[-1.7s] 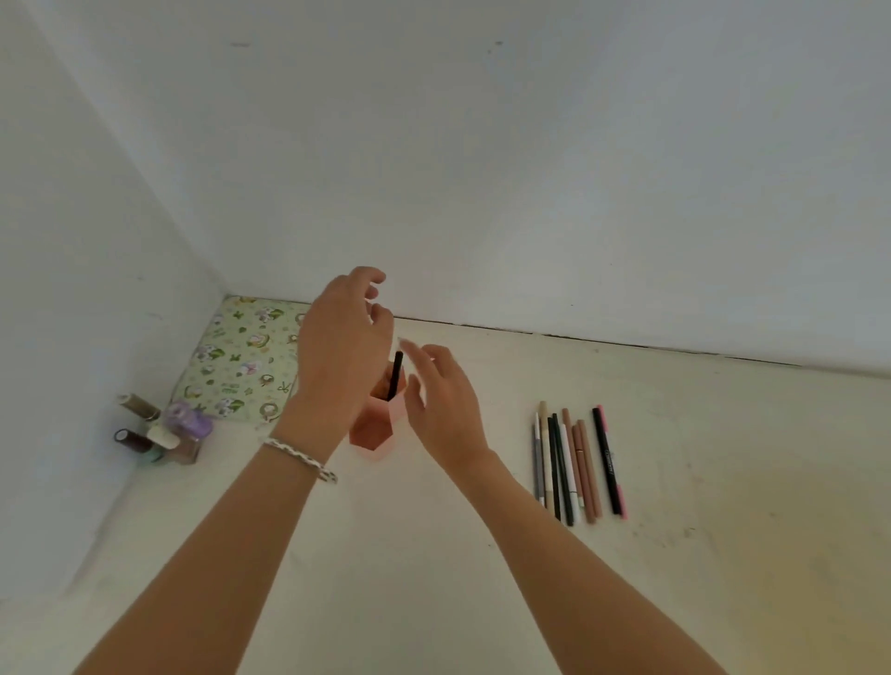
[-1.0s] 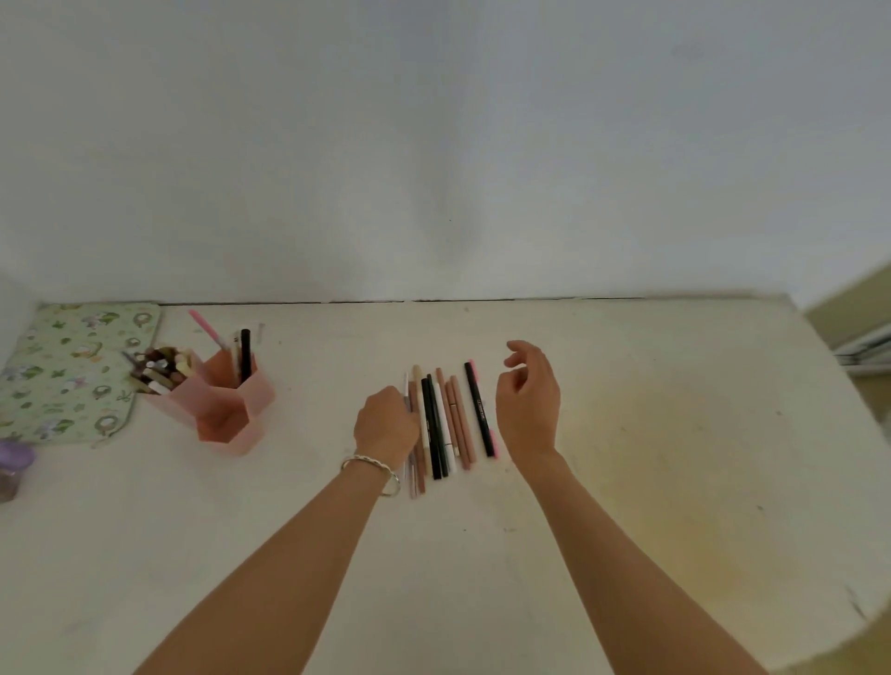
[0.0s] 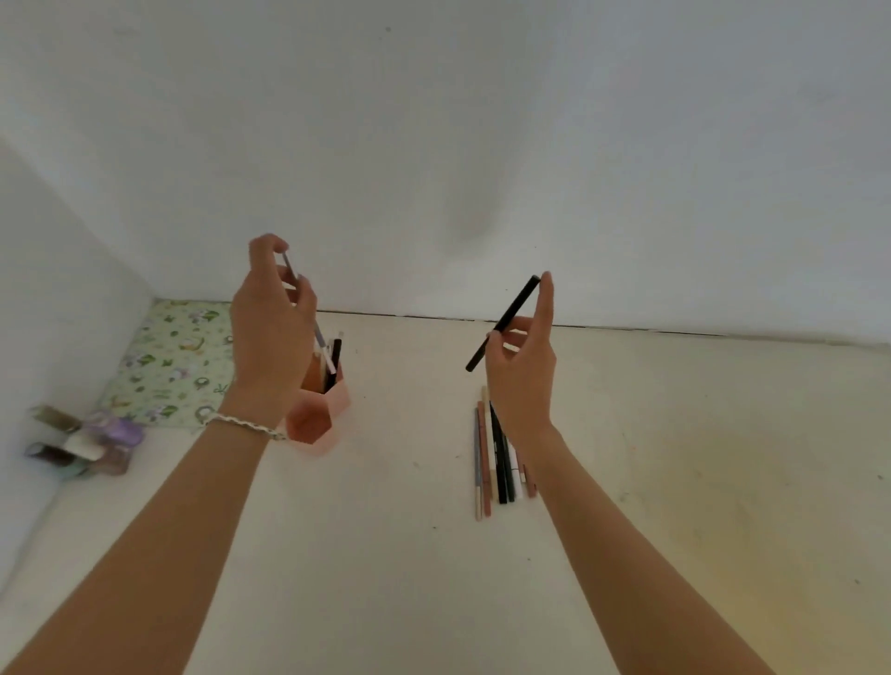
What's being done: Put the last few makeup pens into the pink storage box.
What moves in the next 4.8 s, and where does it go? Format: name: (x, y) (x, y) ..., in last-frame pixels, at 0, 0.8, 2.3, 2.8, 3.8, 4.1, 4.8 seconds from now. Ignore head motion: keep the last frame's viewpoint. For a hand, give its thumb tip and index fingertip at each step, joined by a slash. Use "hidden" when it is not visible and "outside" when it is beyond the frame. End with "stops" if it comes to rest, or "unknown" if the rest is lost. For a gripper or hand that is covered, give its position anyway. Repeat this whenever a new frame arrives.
slim gray and white makeup pen: (310, 315) (319, 348) stops
black makeup pen: (503, 323) (329, 367) stops
slim gray-purple makeup pen: (477, 462) (477, 462) (466, 380) (317, 313) (313, 341) (312, 348) (312, 348)
slim bright pink and silver makeup pen: (548, 432) (548, 432) (549, 419) (487, 330) (376, 350) (344, 355) (344, 355)
slim reddish-brown makeup pen: (484, 459) (484, 459) (484, 459) (484, 459) (484, 459) (484, 459) (484, 375)
nude pink makeup pen: (533, 445) (533, 445) (533, 445) (533, 445) (533, 445) (533, 445) (534, 425)
left hand: (300, 276)/(286, 248) (282, 311)/(284, 279) (468, 366)/(447, 313) (319, 313)/(302, 245) (347, 326)/(354, 297) (476, 436)/(476, 421) (489, 361)/(479, 303)
right hand: (498, 331)/(550, 276) (357, 373)/(344, 335) (567, 436)/(561, 408) (494, 337)/(522, 275) (422, 357)/(428, 309) (555, 383)/(561, 345) (538, 424)/(536, 409)

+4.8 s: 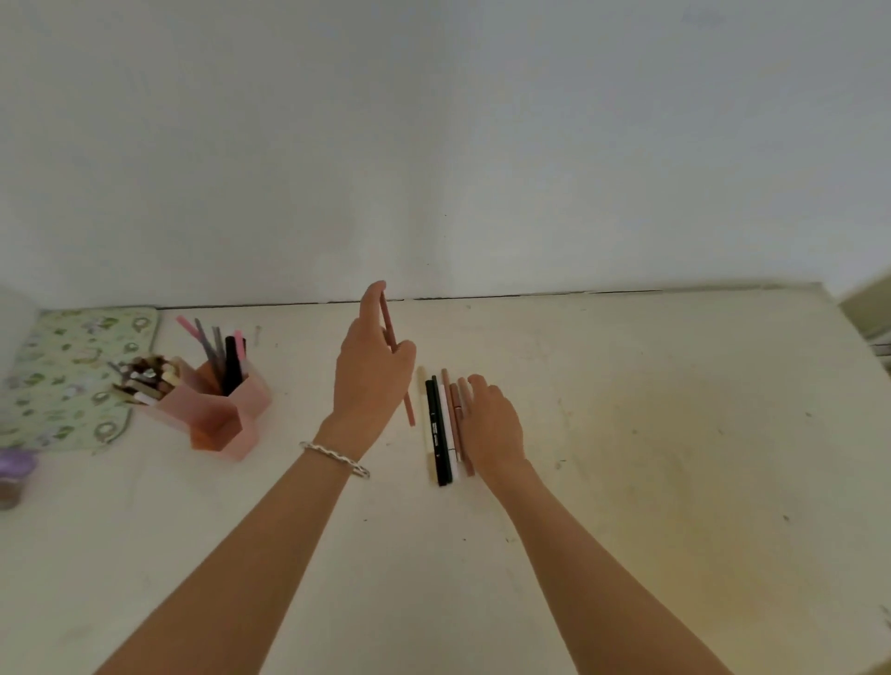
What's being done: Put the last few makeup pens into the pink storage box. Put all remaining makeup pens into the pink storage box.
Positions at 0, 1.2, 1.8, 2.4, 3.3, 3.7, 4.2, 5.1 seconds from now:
slim reddish-brown makeup pen: (397, 358) (208, 352) (208, 352) (208, 352) hidden hidden hidden hidden
nude pink makeup pen: (466, 402) (229, 370) (229, 383) (229, 383) (229, 383) hidden hidden hidden
cream makeup pen: (426, 423) (426, 423) (426, 423) (391, 357) (208, 366) (218, 355) stops
rose-brown makeup pen: (461, 430) (461, 430) (461, 430) (456, 404) (322, 333) (184, 341) hidden hidden
black makeup pen with white lettering: (436, 433) (436, 433) (436, 433) (436, 433) (436, 433) (436, 433) (423, 408) (396, 355)
left hand: (401, 342)/(384, 281) (108, 324)/(102, 270) (414, 421)/(412, 399) (398, 355)/(390, 331) (181, 322)/(182, 312) (74, 290)/(75, 257) (260, 326)/(265, 303) (402, 345)/(372, 284)
right hand: (471, 401)/(469, 386) (228, 372)/(222, 357) (481, 352)/(472, 336) (456, 401)/(463, 385) (344, 323)/(350, 279) (204, 330)/(194, 294) (370, 336)/(367, 294) (481, 393)/(476, 371)

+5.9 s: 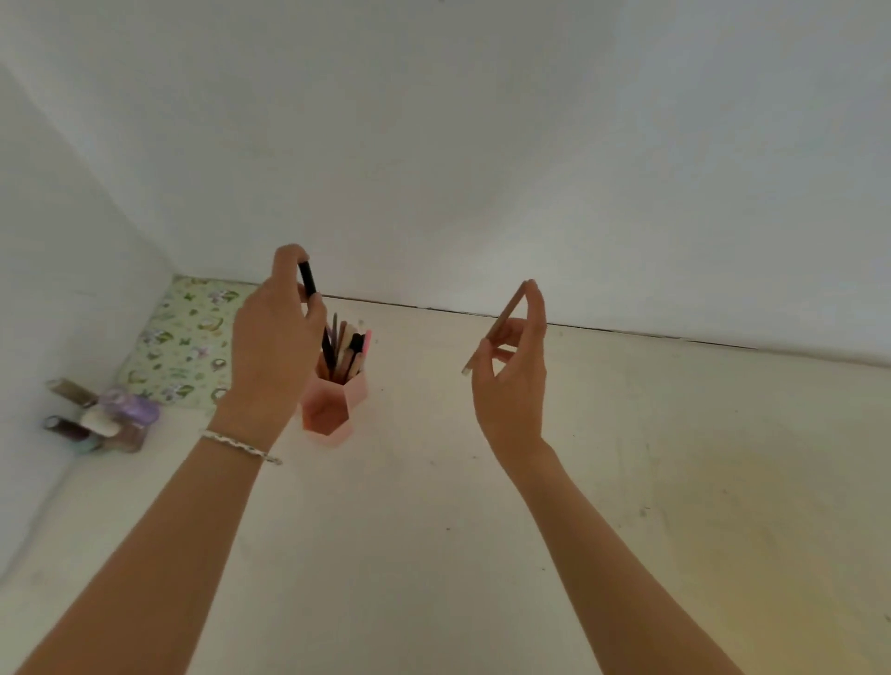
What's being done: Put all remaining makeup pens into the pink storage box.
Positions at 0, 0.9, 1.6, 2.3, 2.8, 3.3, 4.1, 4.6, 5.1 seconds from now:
pink hexagonal storage box: (330, 402) (330, 402) (330, 402) (330, 402) (330, 402) (330, 402) (330, 402) (298, 319) (295, 319)
black makeup pen with white lettering: (317, 315) (320, 354) stops
tan makeup pen: (496, 327) (351, 359) hidden hidden hidden hidden hidden hidden hidden
dark green makeup pen: (526, 452) (526, 452) (530, 452) (497, 331) (310, 298) (325, 343) (325, 343) hidden hidden
white makeup pen: (537, 457) (537, 457) (537, 457) (521, 426) (448, 304) (352, 341) (283, 281) stops
left hand: (312, 294)/(302, 261) (294, 305)/(301, 271) (536, 440)/(518, 427) (498, 321)/(468, 248) (301, 263)/(280, 234) (305, 301)/(303, 282) (287, 394)/(264, 326) (279, 301)/(250, 265) (280, 304)/(237, 255)
right hand: (489, 344)/(531, 283) (373, 374)/(365, 340) (623, 412)/(626, 378) (512, 433)/(529, 402) (453, 297)/(484, 258) (350, 338)/(371, 306) (325, 427)/(373, 378) (288, 355)/(318, 352) (280, 358)/(327, 333)

